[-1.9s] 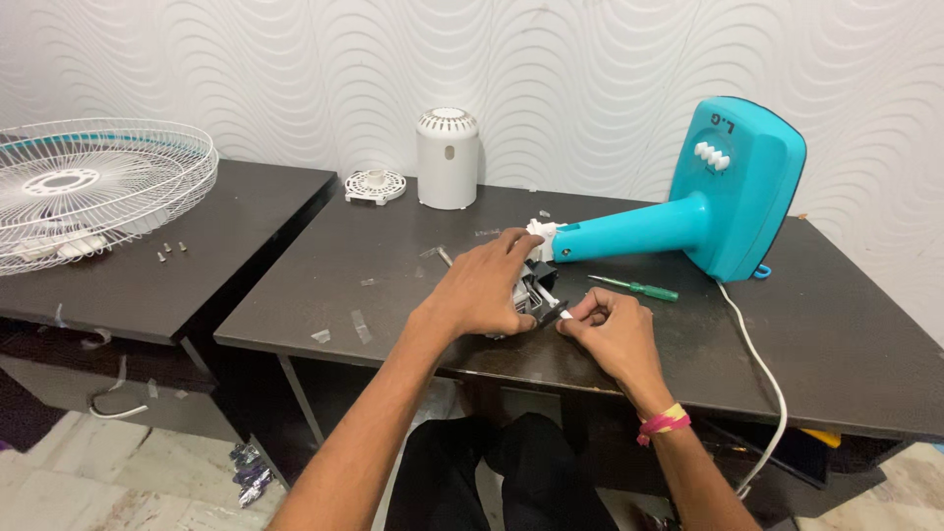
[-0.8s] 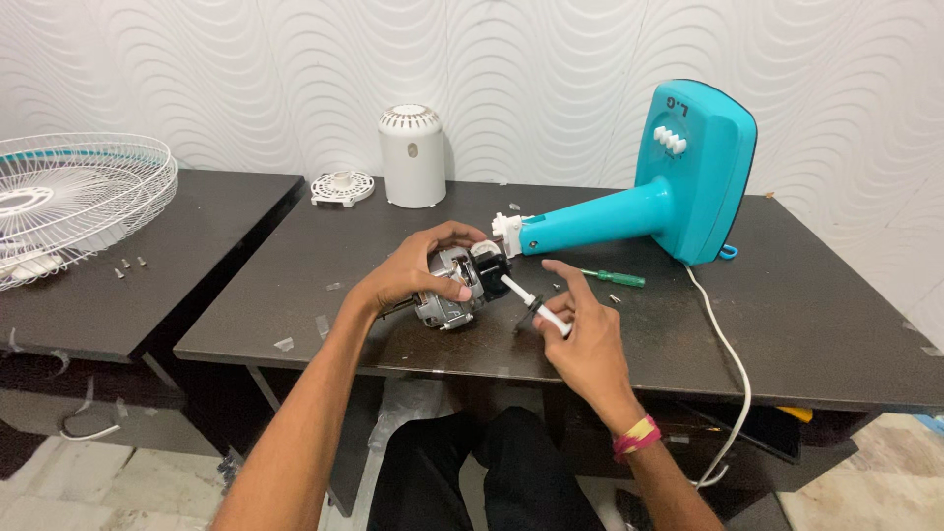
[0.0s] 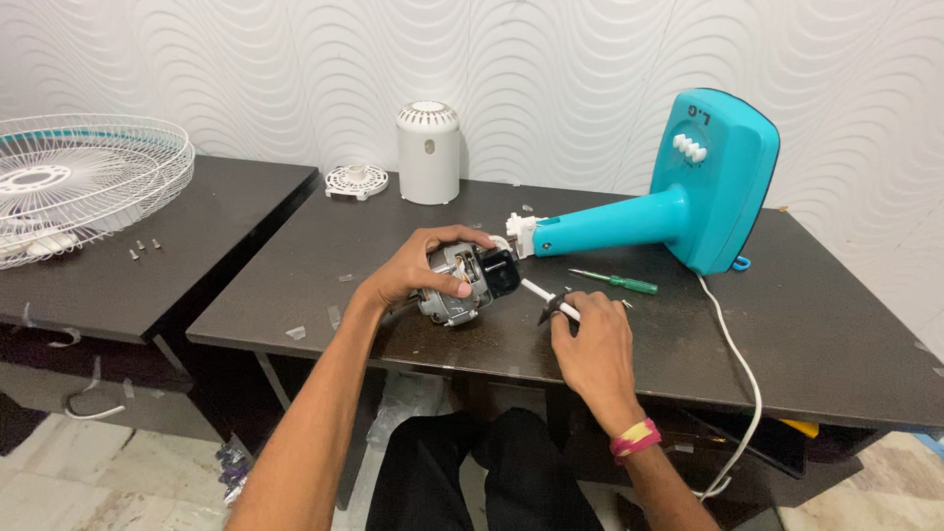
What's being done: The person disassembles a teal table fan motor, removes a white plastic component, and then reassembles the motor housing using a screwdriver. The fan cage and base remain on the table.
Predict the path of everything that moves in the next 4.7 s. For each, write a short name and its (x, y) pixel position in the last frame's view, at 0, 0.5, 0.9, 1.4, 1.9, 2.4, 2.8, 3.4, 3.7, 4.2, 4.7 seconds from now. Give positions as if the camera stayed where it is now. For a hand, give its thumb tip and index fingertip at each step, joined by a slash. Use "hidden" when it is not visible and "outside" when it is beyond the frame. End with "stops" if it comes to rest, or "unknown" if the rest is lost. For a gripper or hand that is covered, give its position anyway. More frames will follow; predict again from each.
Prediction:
white plastic pin with black cover plate: (553, 302) (535, 312) (511, 312) stops
left hand: (464, 300)/(489, 247) (464, 301)/(491, 249) (465, 302)/(491, 249) (465, 306)/(493, 252) (460, 304)/(492, 253) (467, 308)/(497, 258) (472, 307)/(499, 260) (473, 302)/(499, 256) (470, 310)/(488, 230) (477, 367)/(443, 252) (444, 335)/(427, 254)
right hand: (559, 314)/(568, 304) (541, 321)/(562, 295) (520, 329)/(516, 274) (531, 333)/(502, 269) (561, 315)/(550, 276) (488, 343)/(501, 279) (495, 338)/(501, 279) (534, 320)/(551, 283) (504, 331)/(509, 258) (502, 318)/(493, 264) (484, 330)/(491, 266)

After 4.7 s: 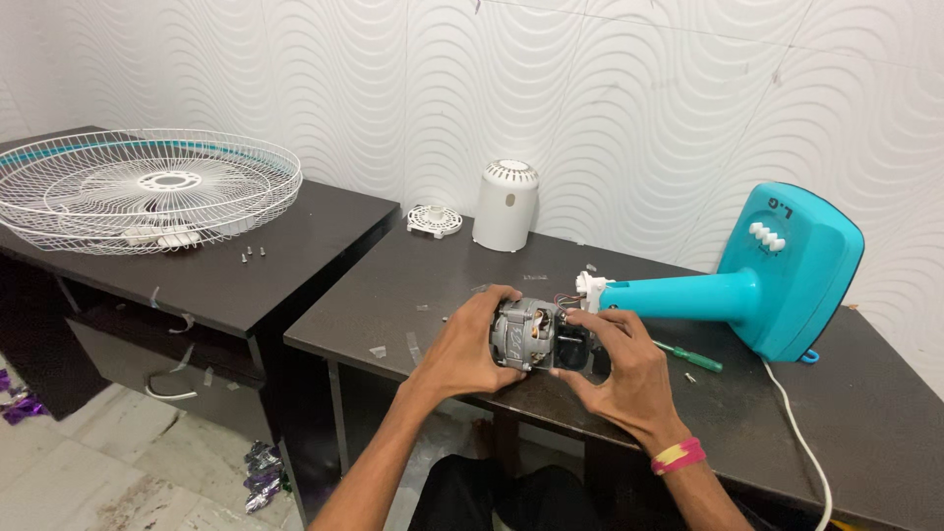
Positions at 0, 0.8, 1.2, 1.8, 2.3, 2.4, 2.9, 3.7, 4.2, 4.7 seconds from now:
metal fan motor: (534, 335) (559, 312) (569, 308) (565, 309) (562, 313) (560, 315) (545, 326) (548, 339) stops
left hand: (520, 373)/(515, 294) (545, 349)/(498, 255) (486, 281)/(460, 250) (467, 276)/(476, 300) (463, 281)/(467, 309) (471, 281)/(469, 296) (541, 376)/(526, 282) (540, 383)/(529, 312) (545, 388)/(539, 306) (543, 380)/(538, 301)
right hand: (557, 375)/(574, 315) (570, 350)/(607, 305) (583, 343)/(619, 300) (581, 344)/(614, 303) (574, 349)/(606, 305) (572, 352)/(604, 303) (560, 367)/(590, 309) (580, 370)/(583, 316) (578, 365)/(594, 312) (587, 368)/(598, 317)

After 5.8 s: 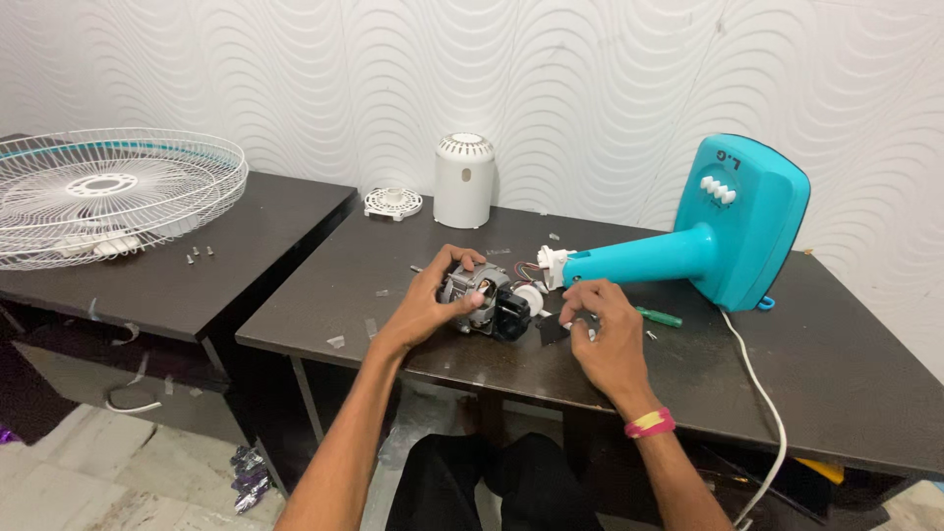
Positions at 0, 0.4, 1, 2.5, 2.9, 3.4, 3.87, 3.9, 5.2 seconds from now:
metal fan motor: (482, 299) (471, 285) (452, 278) (458, 278) (457, 279) (456, 278) (450, 279) stops
left hand: (481, 302)/(468, 276) (458, 270)/(462, 255) (429, 265)/(441, 253) (438, 263)/(445, 250) (439, 264)/(445, 250) (436, 264)/(444, 251) (423, 264)/(440, 253) stops
right hand: (576, 319)/(566, 308) (533, 348)/(534, 293) (515, 351)/(512, 279) (493, 350)/(496, 324) (492, 350)/(485, 295) (489, 349)/(490, 279) (488, 354)/(483, 301) (488, 354)/(483, 302) (490, 354)/(472, 308)

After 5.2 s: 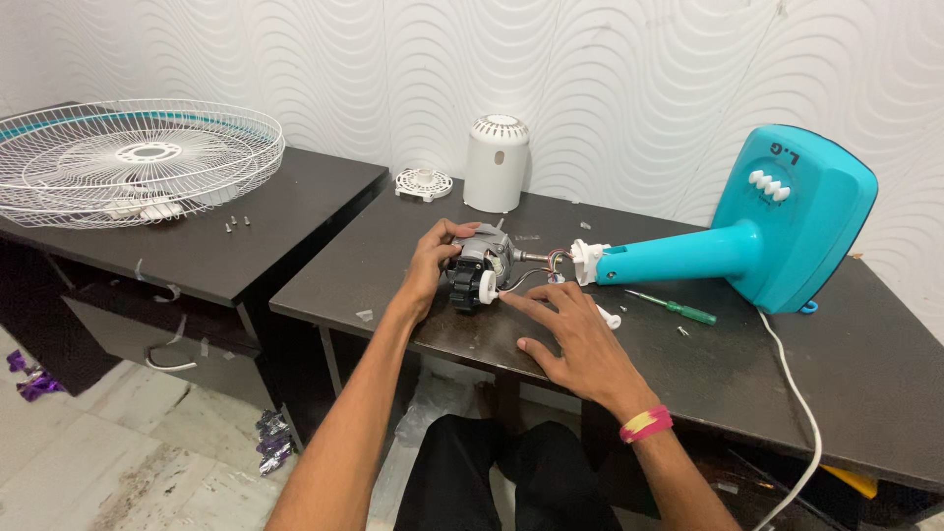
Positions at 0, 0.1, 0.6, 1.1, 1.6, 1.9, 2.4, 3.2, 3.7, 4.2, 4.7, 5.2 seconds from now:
green screwdriver: (674, 307) (674, 307) (674, 307) (674, 307) (674, 307) (666, 307) (633, 283) (536, 310) stops
left hand: (456, 247)/(473, 241) (455, 249)/(471, 240) (466, 250)/(473, 239) (485, 263)/(484, 247) (457, 251)/(471, 243) (481, 250)/(473, 242) (487, 261)/(477, 236) (491, 265)/(477, 229) stops
right hand: (520, 345)/(505, 297) (518, 344)/(505, 294) (522, 344)/(509, 284) (530, 318)/(537, 281) (551, 308)/(554, 280) (678, 304)/(686, 289) (649, 296)/(642, 274) (561, 319)/(546, 302) stops

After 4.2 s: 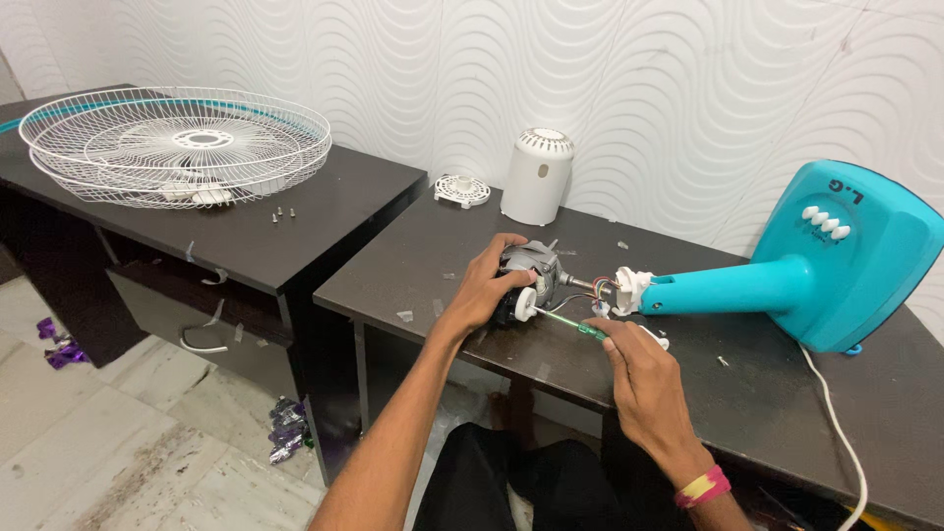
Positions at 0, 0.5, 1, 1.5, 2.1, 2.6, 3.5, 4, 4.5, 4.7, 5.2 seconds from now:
green screwdriver: (580, 327) (579, 327) (580, 326) (572, 334) (560, 321) (563, 326) (576, 334) (575, 331) (574, 328) (571, 333) (568, 339)
right hand: (607, 336)/(593, 319) (607, 337)/(593, 320) (606, 338)/(594, 320) (586, 346)/(574, 317) (574, 336)/(568, 314) (568, 331)/(579, 335) (588, 343)/(588, 333) (585, 342)/(584, 328) (586, 343)/(579, 321) (583, 348)/(580, 330) (575, 343)/(586, 352)

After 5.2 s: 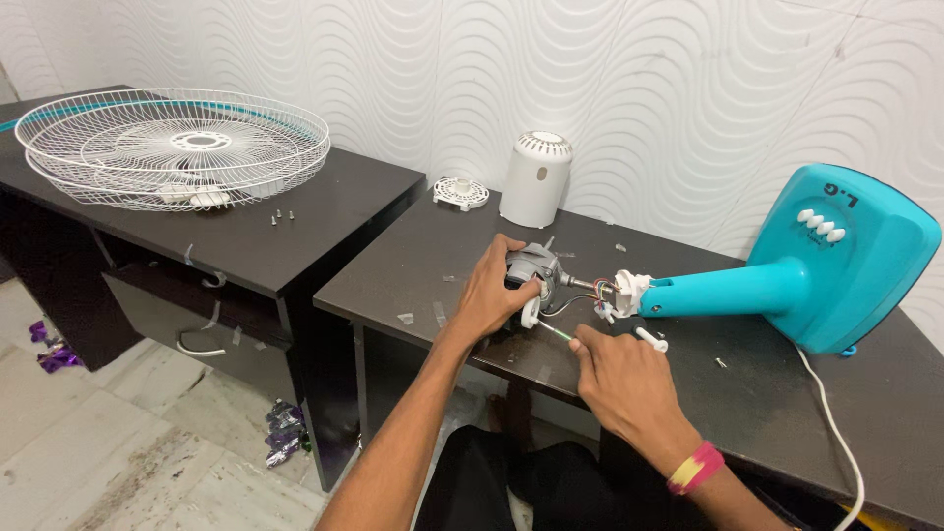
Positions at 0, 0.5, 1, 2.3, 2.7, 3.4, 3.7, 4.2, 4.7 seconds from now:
white plastic pin with black cover plate: (642, 335) (642, 335) (642, 335) (656, 340) (658, 342) (590, 325) (582, 324) (586, 318) (590, 318)
green screwdriver: (569, 339) (572, 346) (699, 337) (743, 357) stops
left hand: (539, 282)/(518, 249) (538, 290)/(519, 251) (536, 275)/(510, 248) (554, 304)/(539, 251) (556, 298)/(533, 254) (553, 298)/(534, 257) (551, 299)/(533, 257) stops
right hand: (576, 344)/(587, 352) (579, 344)/(592, 370) (709, 347)/(703, 348) (644, 375)/(640, 341) (636, 379)/(644, 320) (574, 371)/(581, 316) (573, 367)/(590, 322) (573, 348)/(601, 292) (588, 342)/(576, 303)

